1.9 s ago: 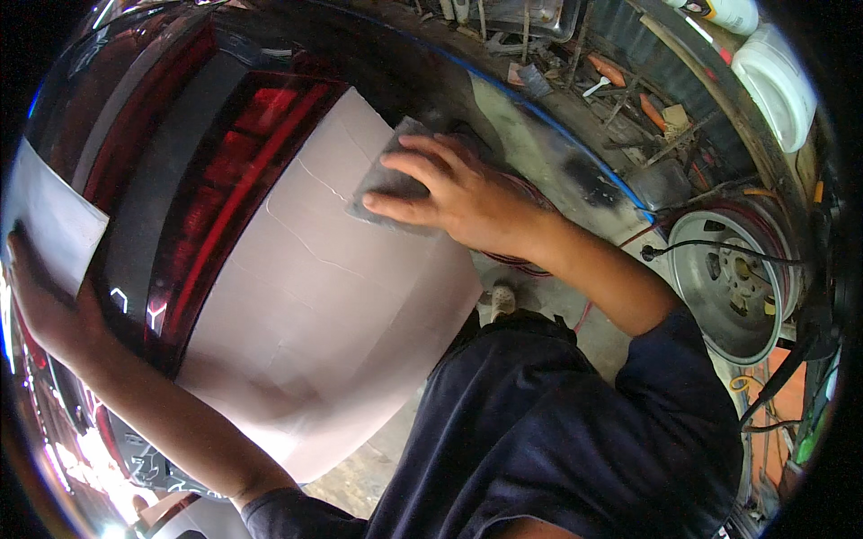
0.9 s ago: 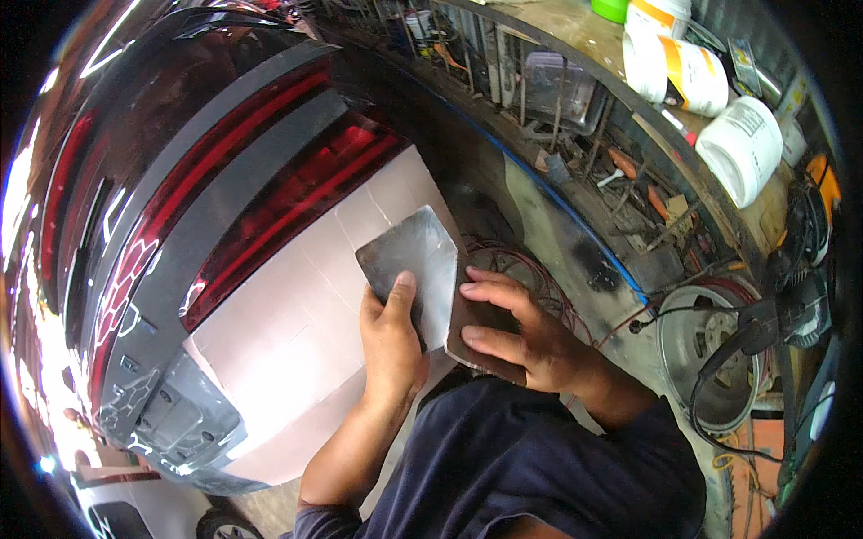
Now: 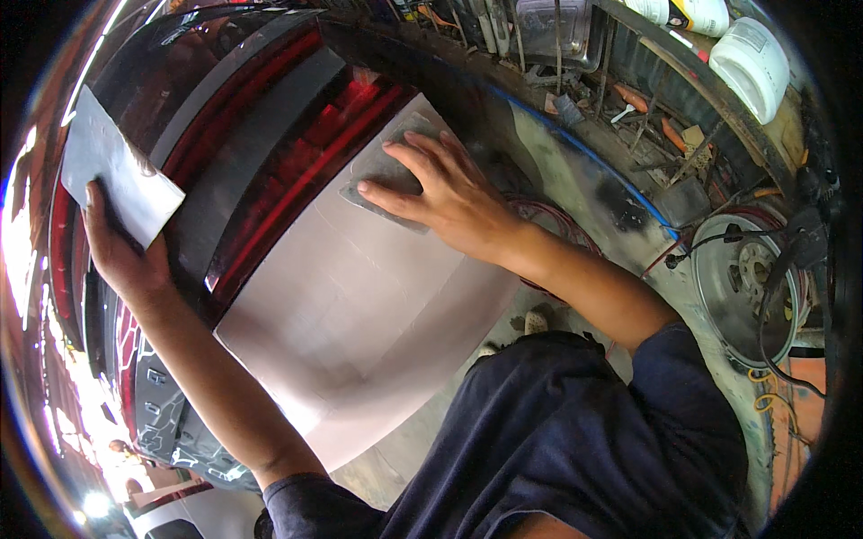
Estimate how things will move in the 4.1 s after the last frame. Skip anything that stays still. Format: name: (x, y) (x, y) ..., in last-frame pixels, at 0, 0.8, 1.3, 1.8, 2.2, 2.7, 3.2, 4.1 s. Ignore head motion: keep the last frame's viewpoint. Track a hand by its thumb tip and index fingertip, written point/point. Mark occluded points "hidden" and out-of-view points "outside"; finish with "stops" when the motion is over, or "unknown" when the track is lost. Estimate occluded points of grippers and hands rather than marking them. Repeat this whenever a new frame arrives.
large shiny metal putty spreader: (119, 168) (115, 180) (119, 188) (116, 166) (129, 165) (137, 163) (134, 169) (354, 366)
small worn gray putty spreader: (395, 175) (396, 172) (485, 263) (407, 218) (356, 210) (357, 209) (444, 292) (504, 323)
left hand: (91, 198)/(98, 175) (89, 203)/(94, 181) (96, 202)/(95, 182) (90, 195)/(96, 172) (91, 188)/(105, 161) (95, 182)/(110, 155) (106, 193)/(97, 167) (322, 380)/(319, 345)
right hand: (421, 199)/(369, 192) (413, 197)/(368, 191) (493, 286)/(459, 279) (436, 246)/(377, 237) (384, 232)/(323, 225) (384, 235)/(330, 228) (454, 316)/(415, 307) (527, 339)/(479, 326)

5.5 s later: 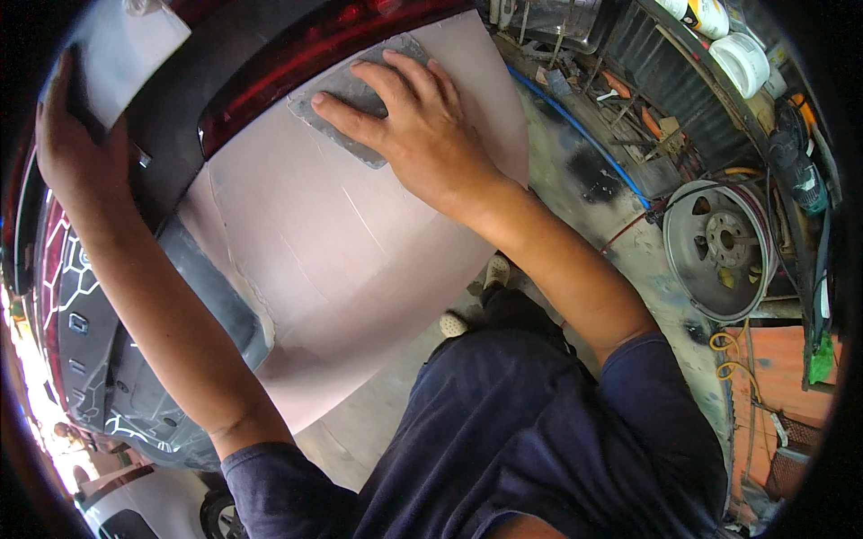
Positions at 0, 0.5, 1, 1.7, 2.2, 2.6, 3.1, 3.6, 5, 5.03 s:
large shiny metal putty spreader: (121, 51) (125, 74) (131, 101) (480, 346) (277, 409) (236, 405) (245, 399) (254, 383) (227, 408) (227, 409)
small worn gray putty spreader: (361, 102) (431, 201) (497, 268) (583, 305) (476, 214) (319, 145) (300, 131) (352, 208) (276, 197) (273, 194)
right hand: (381, 128)/(324, 113) (439, 228)/(395, 211) (515, 281)/(476, 259) (598, 319)/(573, 305) (493, 244)/(452, 210) (353, 173)/(279, 150) (328, 161)/(263, 145) (365, 241)/(319, 220) (313, 222)/(236, 202) (305, 215)/(231, 195)

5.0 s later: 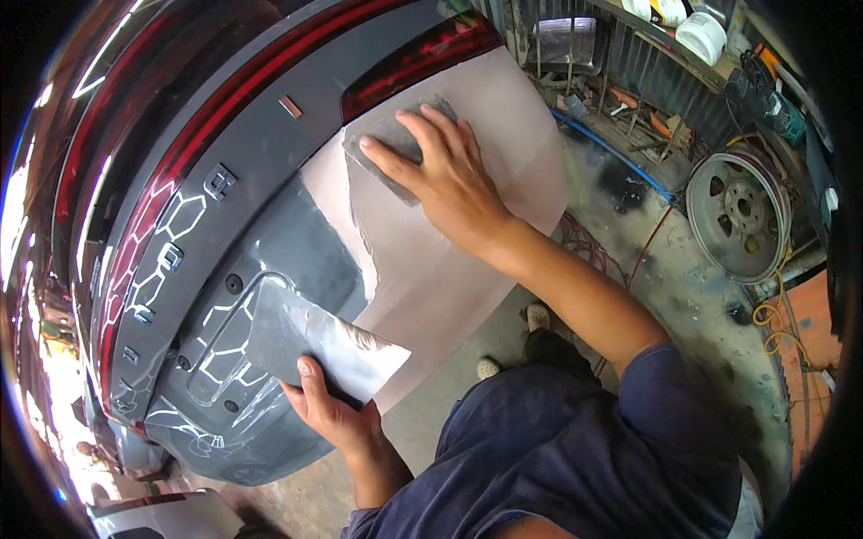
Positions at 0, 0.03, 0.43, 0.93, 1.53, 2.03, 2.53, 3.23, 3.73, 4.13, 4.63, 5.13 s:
large shiny metal putty spreader: (324, 344) (323, 346) (313, 349) (311, 340) (427, 321) (534, 353) (436, 364) (379, 378) (373, 378) stops
small worn gray putty spreader: (401, 148) (398, 147) (388, 144) (445, 260) (510, 361) (624, 289) (519, 199) (414, 140) (418, 215) (426, 257) (416, 177) (430, 253)
left hand: (300, 359)/(285, 334) (300, 363)/(285, 338) (289, 364)/(280, 345) (287, 352)/(280, 338) (416, 330)/(414, 314) (518, 348)/(519, 327) (414, 379)/(399, 347) (359, 397)/(346, 369) unknown
right hand: (424, 172)/(371, 147) (418, 167)/(367, 143) (406, 163)/(356, 146) (455, 287)/(419, 274) (506, 398)/(485, 382) (636, 300)/(628, 273) (531, 185)/(528, 156) (419, 128)/(416, 96) (416, 202)/(410, 165) (421, 239)/(406, 211) (414, 160)/(404, 130) (428, 241)/(416, 209)

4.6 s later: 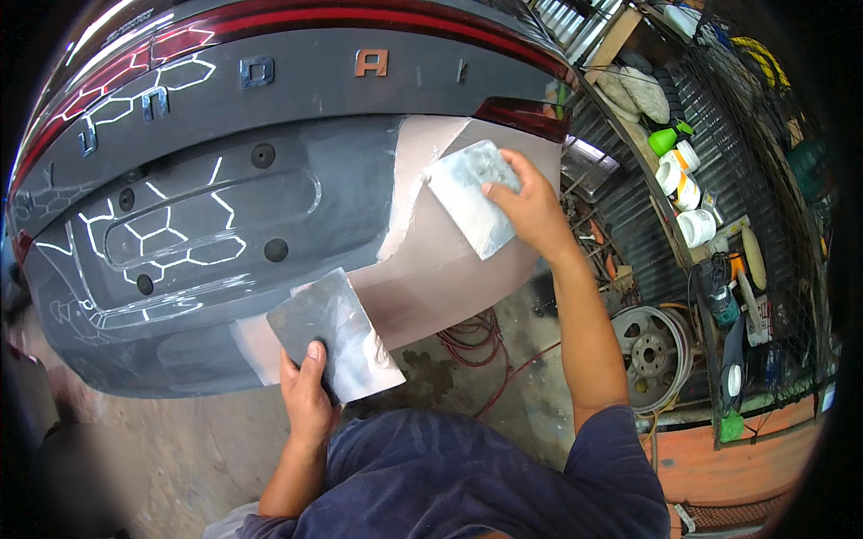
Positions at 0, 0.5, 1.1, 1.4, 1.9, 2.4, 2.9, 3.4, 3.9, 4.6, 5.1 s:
large shiny metal putty spreader: (334, 336) (331, 333) (289, 357) (315, 383) (456, 373) (358, 364) (293, 344) (284, 343) (341, 333) (513, 409) (520, 391)
small worn gray putty spreader: (476, 195) (446, 258) (386, 296) (463, 292) (520, 391) (488, 213) (455, 219) (456, 234) (516, 330) (560, 409) (536, 443)
left hand: (312, 343)/(304, 317) (309, 341)/(299, 313) (258, 371)/(255, 345) (287, 396)/(284, 371) (446, 371)/(443, 359) (335, 376)/(316, 334) (262, 344)/(262, 311) (254, 341)/(259, 312) (319, 337)/(318, 315) (513, 412)/(508, 396) (517, 403)/(512, 386)
right hand: (489, 184)/(491, 157) (455, 247)/(453, 218) (400, 284)/(400, 256) (487, 289)/(496, 247) (517, 407)/(510, 400) (508, 211)/(519, 189) (470, 212)/(477, 193) (466, 221)/(465, 202) (518, 352)/(531, 330) (559, 427)/(554, 405) (522, 462)/(527, 448)

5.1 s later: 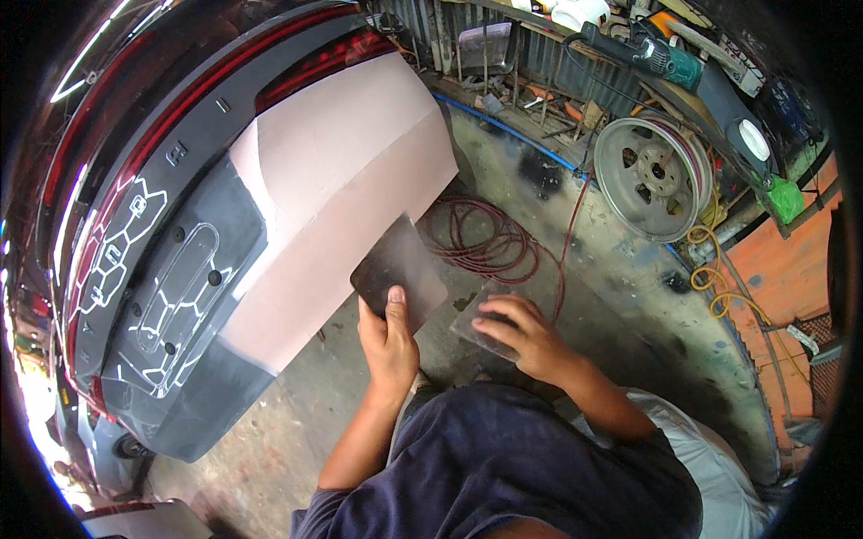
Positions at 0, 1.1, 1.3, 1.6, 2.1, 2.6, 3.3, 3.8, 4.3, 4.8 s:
large shiny metal putty spreader: (399, 274) (334, 231) (349, 267) (394, 284) (420, 267) (413, 258) stops
small worn gray putty spreader: (491, 321) (492, 267) (503, 244) (515, 193) (474, 188) (465, 192) (451, 170) (453, 173) (454, 192) (435, 146)
left hand: (395, 286)/(394, 273) (318, 246)/(306, 232) (336, 273)/(330, 263) (389, 291)/(388, 286) (413, 266)/(407, 261) (404, 257)/(399, 250) stops
right hand: (494, 348)/(473, 330) (501, 279)/(490, 258) (533, 231)/(500, 229) (563, 166)/(509, 169) (477, 213)/(462, 190) (470, 217)/(453, 197) (454, 198)/(440, 173) (459, 205)/(441, 178) (460, 222)/(442, 201) (438, 178)/(422, 150)

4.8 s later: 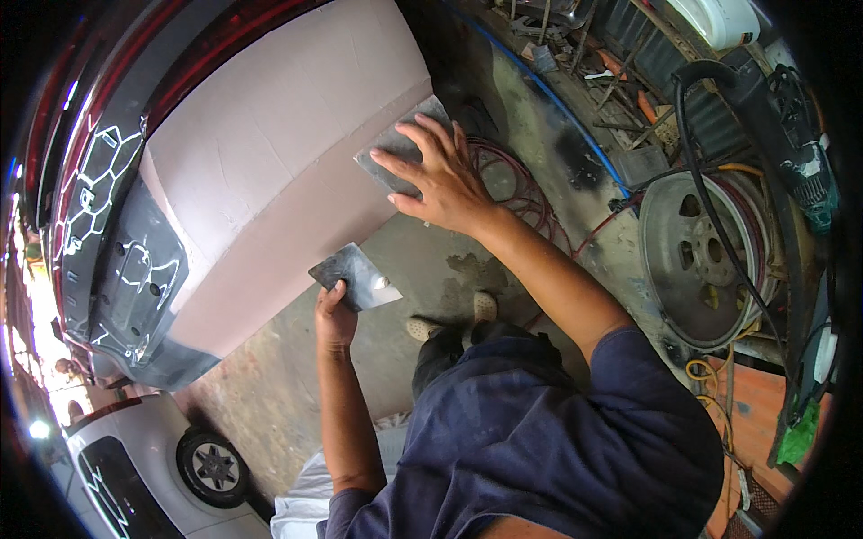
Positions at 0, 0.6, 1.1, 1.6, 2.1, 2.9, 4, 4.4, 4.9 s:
large shiny metal putty spreader: (355, 278) (356, 278) (354, 277) (355, 278) (353, 278) (390, 267) (366, 285) (355, 276) (356, 280)
small worn gray putty spreader: (405, 148) (393, 144) (394, 142) (394, 149) (392, 139) (467, 264) (440, 153) (421, 118) (426, 142)
left hand: (340, 282)/(345, 263) (342, 284)/(348, 264) (340, 282)/(347, 263) (341, 282)/(347, 262) (340, 283)/(346, 263) (369, 269)/(373, 257) (345, 286)/(349, 273) (340, 279)/(344, 266) (339, 283)/(345, 268)
right hand: (399, 196)/(378, 157) (388, 190)/(365, 152) (384, 191)/(366, 153) (389, 198)/(366, 161) (389, 188)/(365, 151) (479, 313)/(449, 248) (435, 197)/(420, 156) (415, 162)/(395, 126) (426, 183)/(403, 149)

